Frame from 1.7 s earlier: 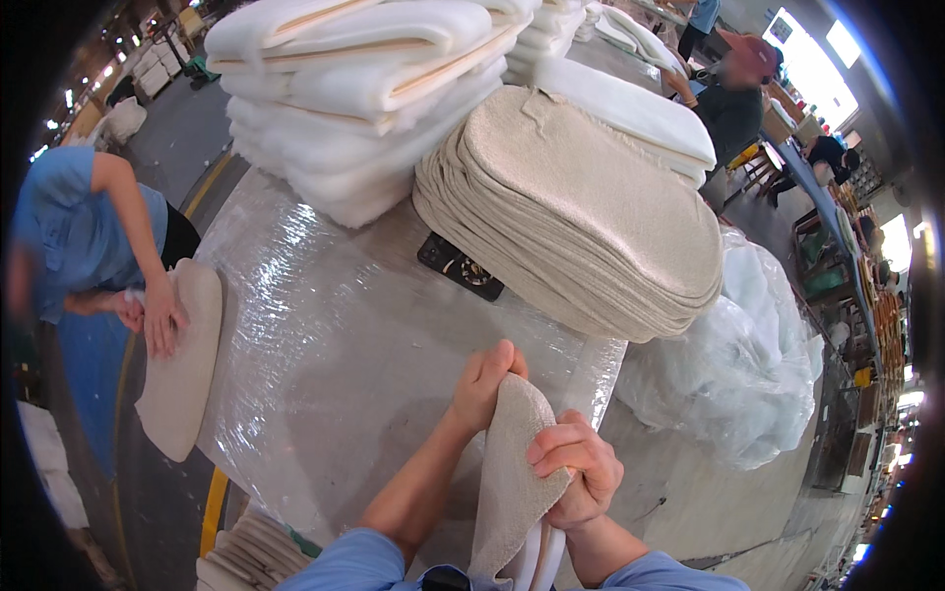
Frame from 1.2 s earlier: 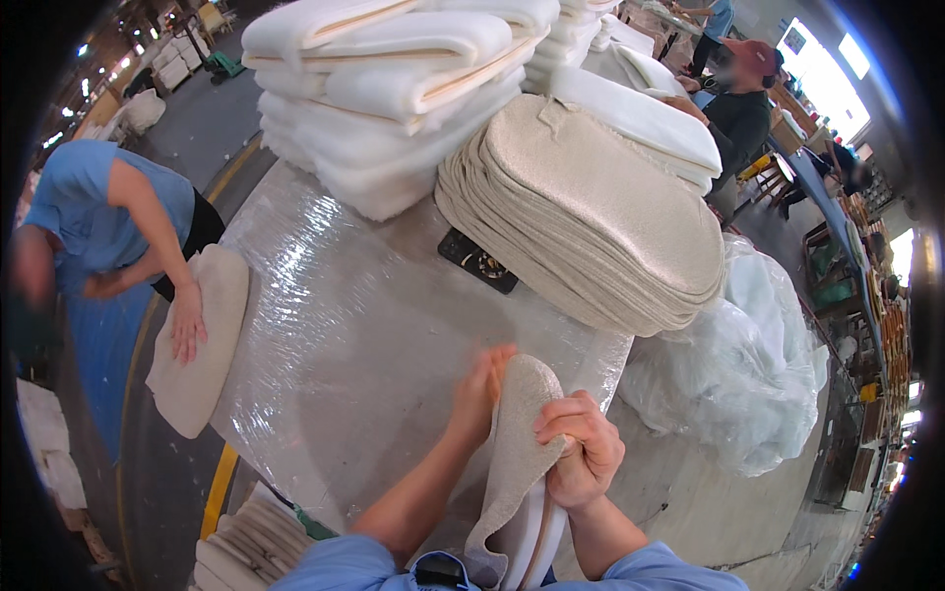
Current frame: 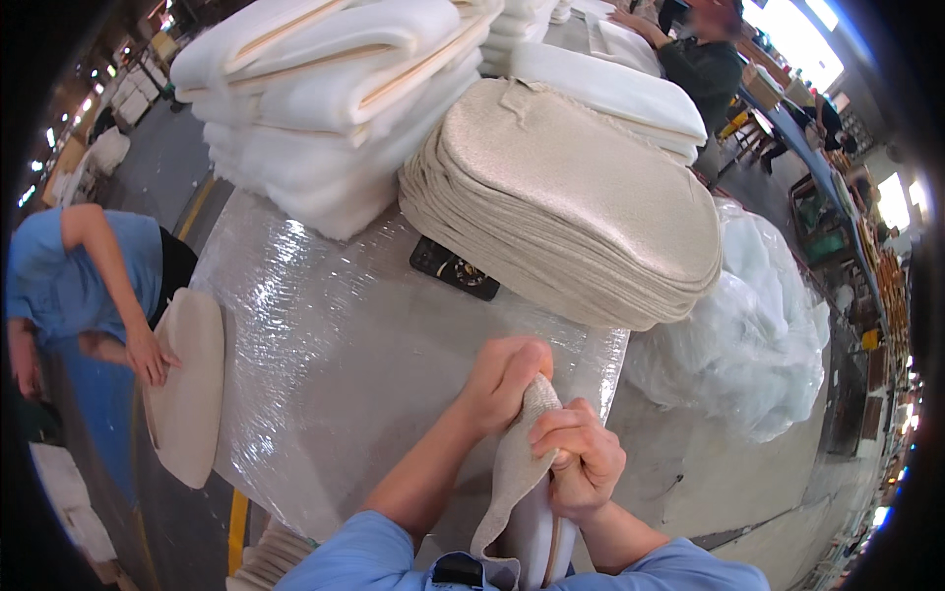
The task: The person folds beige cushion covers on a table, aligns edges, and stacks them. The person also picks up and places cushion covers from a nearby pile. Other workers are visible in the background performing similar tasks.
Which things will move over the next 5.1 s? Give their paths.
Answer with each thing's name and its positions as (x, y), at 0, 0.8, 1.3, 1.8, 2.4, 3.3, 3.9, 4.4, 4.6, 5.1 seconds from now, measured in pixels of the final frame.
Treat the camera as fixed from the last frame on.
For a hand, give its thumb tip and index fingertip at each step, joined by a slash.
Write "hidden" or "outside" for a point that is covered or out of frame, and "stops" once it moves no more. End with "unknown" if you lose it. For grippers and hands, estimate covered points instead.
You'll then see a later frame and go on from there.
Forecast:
beige cushion cover with white padded insert: (532, 485) (523, 496) (522, 489) (520, 495) (533, 481) (528, 502) (483, 496) (496, 496) (490, 488) (483, 493)
left hand: (543, 353)/(542, 382) (479, 358)/(512, 322) (506, 411)/(497, 364) (500, 408)/(490, 401) (506, 378)/(539, 401) (541, 359)/(549, 377) (390, 346)/(402, 362) (396, 557)/(365, 513) (440, 568)/(392, 523) outside/(490, 561)
right hand: (542, 446)/(538, 445) (532, 401)/(536, 356) (520, 385)/(517, 386) (507, 391)/(501, 385) (575, 455)/(554, 458) (539, 426)/(531, 427) (600, 537)/(583, 516) (668, 392)/(621, 377) (624, 326)/(572, 337) (454, 286)/(431, 314)

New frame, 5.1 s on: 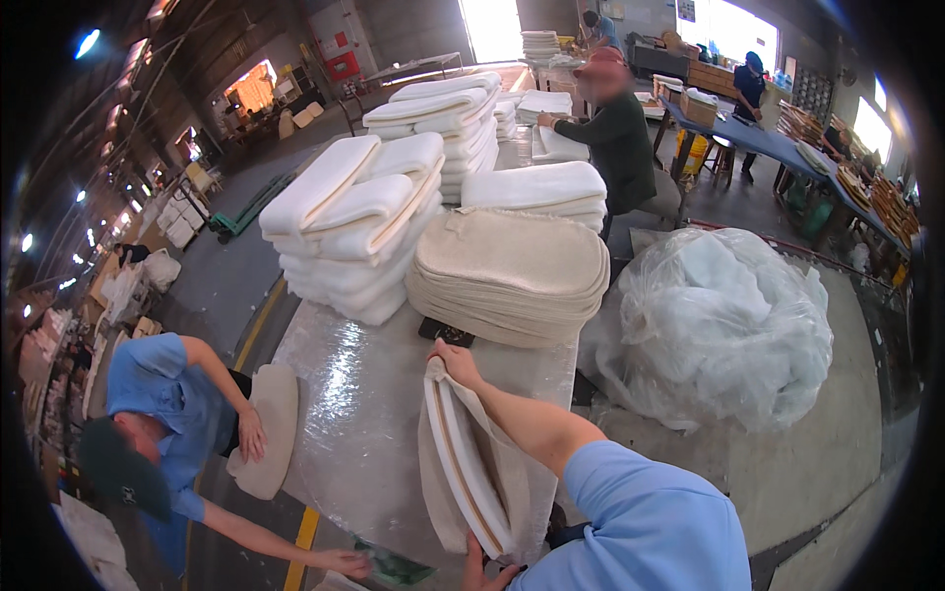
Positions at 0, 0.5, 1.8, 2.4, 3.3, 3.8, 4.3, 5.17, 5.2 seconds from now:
beige cushion cover with white padded insert: (470, 464) (481, 459) (464, 463) (455, 451) (462, 436) (456, 441) (450, 458) (426, 397) (427, 398)
left hand: (513, 562)/(488, 533) (457, 481)/(431, 454) (418, 387)/(409, 369) (421, 393)/(418, 393) (424, 379)/(421, 374) (415, 384)/(414, 380) (406, 370)/(412, 370) (444, 413)/(375, 363) (446, 416)/(377, 366)
right hand: (437, 333)/(429, 356) (450, 373)/(444, 378) (454, 351)/(435, 363) (415, 366)/(414, 382) (415, 352)/(417, 376) (414, 351)/(415, 379) (419, 367)/(414, 389) (410, 309)/(390, 339) (413, 308)/(389, 336)

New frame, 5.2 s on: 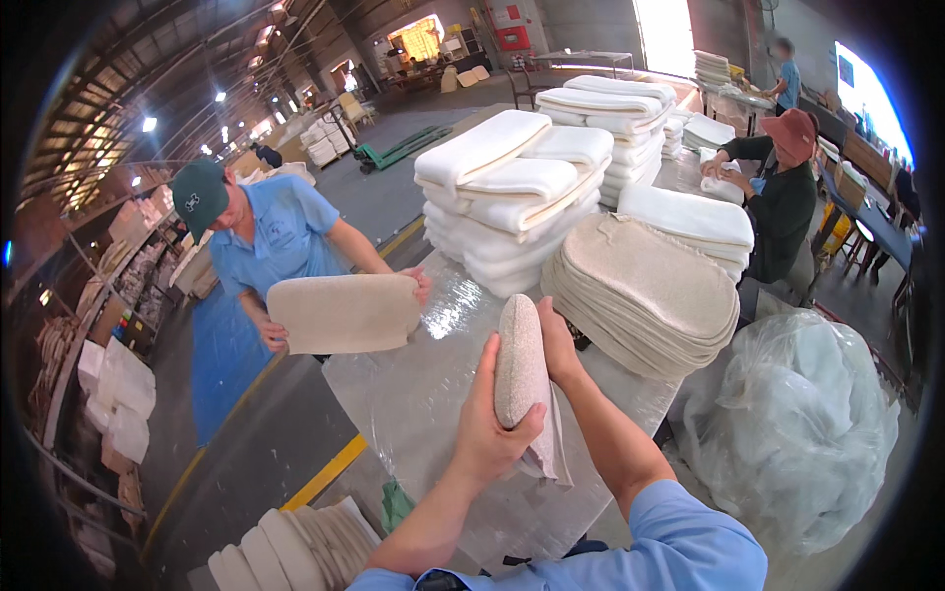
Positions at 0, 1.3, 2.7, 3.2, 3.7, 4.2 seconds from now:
beige cushion cover with white padded insert: (526, 384) (518, 420) (510, 445) (511, 438) (521, 420) (477, 453)
left hand: (541, 408)/(493, 338) (497, 301)/(529, 330) (519, 393)/(532, 406) (503, 378)/(513, 382) (537, 393)/(525, 315) (449, 480)/(435, 397)
right hand: (541, 293)/(508, 312) (530, 344)/(511, 362) (525, 339)/(501, 359) (551, 356)/(532, 367) (530, 333)/(504, 340) (524, 388)/(515, 404)

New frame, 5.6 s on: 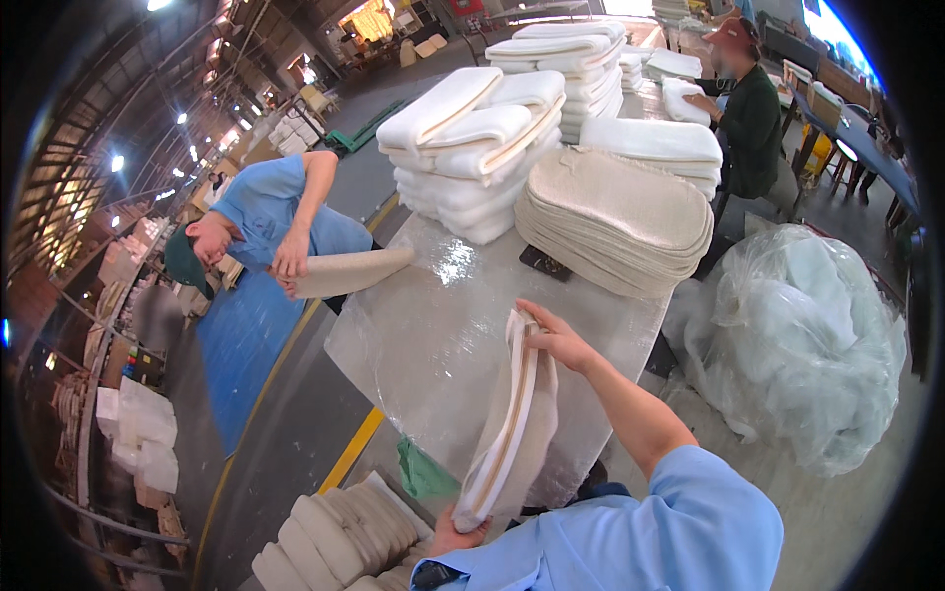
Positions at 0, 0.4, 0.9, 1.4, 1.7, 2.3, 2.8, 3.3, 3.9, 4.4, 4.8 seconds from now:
beige cushion cover with white padded insert: (511, 423) (552, 410) (548, 407) (536, 399) (538, 393) (537, 389) (532, 389) (515, 367) (520, 373) (524, 386) (534, 387)
left hand: (459, 496)/(478, 491) (515, 478)/(527, 487) (529, 303)/(529, 303) (512, 305)/(522, 305) (521, 306)/(525, 308) (489, 313)/(504, 316) (530, 324)/(547, 335) (512, 292)/(529, 314) (516, 273)/(536, 293) (510, 276)/(532, 294) (510, 289)/(524, 282)
right hand: (532, 333)/(521, 300) (535, 301)/(530, 287) (537, 290)/(534, 291) (534, 299)/(530, 300) (538, 303)/(534, 300) (525, 304)/(520, 301) (522, 308)/(520, 317) (513, 311)/(512, 322) (520, 310)/(520, 315) (521, 310)/(515, 311) (543, 279)/(532, 277)

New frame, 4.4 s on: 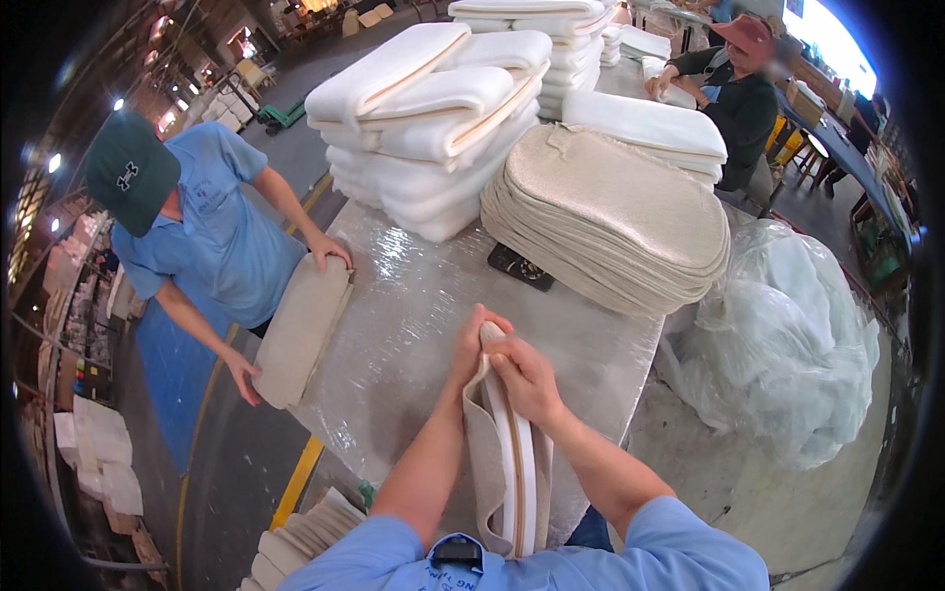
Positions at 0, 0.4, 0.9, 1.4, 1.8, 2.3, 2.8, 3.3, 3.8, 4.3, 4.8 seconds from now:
beige cushion cover with white padded insert: (508, 446) (514, 435) (566, 442) (499, 453) (501, 475) (513, 532) (515, 533) (526, 523) (518, 522) (512, 520) (498, 498)
left hand: (478, 304)/(505, 324) (478, 321)/(493, 306) (489, 481)/(488, 469) (357, 467)/(382, 457) (378, 498)/(404, 493) (421, 553)/(435, 540) (493, 523)/(499, 500) (478, 484)/(470, 472) (520, 463)/(510, 465) (438, 525)/(446, 519) (360, 501)/(392, 498)
right hand: (498, 354)/(490, 354) (519, 304)/(502, 299) (603, 314)/(598, 326) (638, 385)/(619, 389) (621, 424)/(601, 433) (609, 501)/(594, 497) (538, 518)/(525, 502) (584, 458)/(595, 460) (568, 448)/(574, 446) (594, 495)/(590, 483) (635, 431)/(599, 447)

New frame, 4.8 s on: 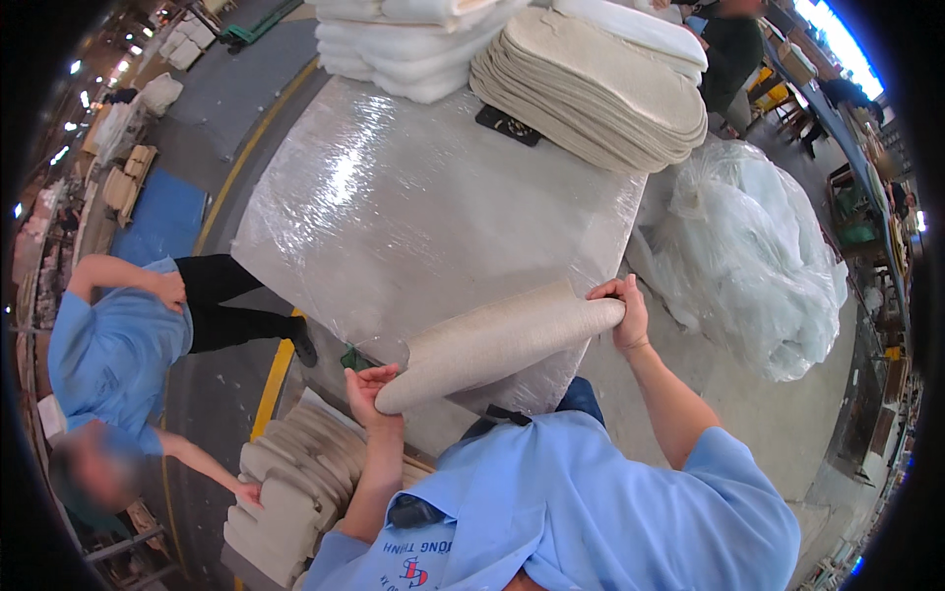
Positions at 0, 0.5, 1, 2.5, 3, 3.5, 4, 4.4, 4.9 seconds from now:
beige cushion cover with white padded insert: (496, 343) (485, 298) (480, 291) (481, 301) (481, 304) (470, 311) (482, 295) (503, 382) (462, 516)
left hand: (347, 365)/(381, 358) (391, 352)/(364, 340) (471, 353)/(467, 326) (463, 345)/(445, 316) (480, 347)/(454, 310) (472, 390)/(457, 359) (428, 353)/(394, 353) (455, 454)/(450, 437) (465, 573)/(454, 551)
right hand: (628, 273)/(593, 292) (572, 225)/(574, 206) (487, 295)/(480, 255) (486, 330)/(472, 303) (484, 269)/(485, 230) (545, 237)/(556, 209) (557, 210)/(563, 202) (572, 311)/(573, 293) (483, 444)/(463, 426)

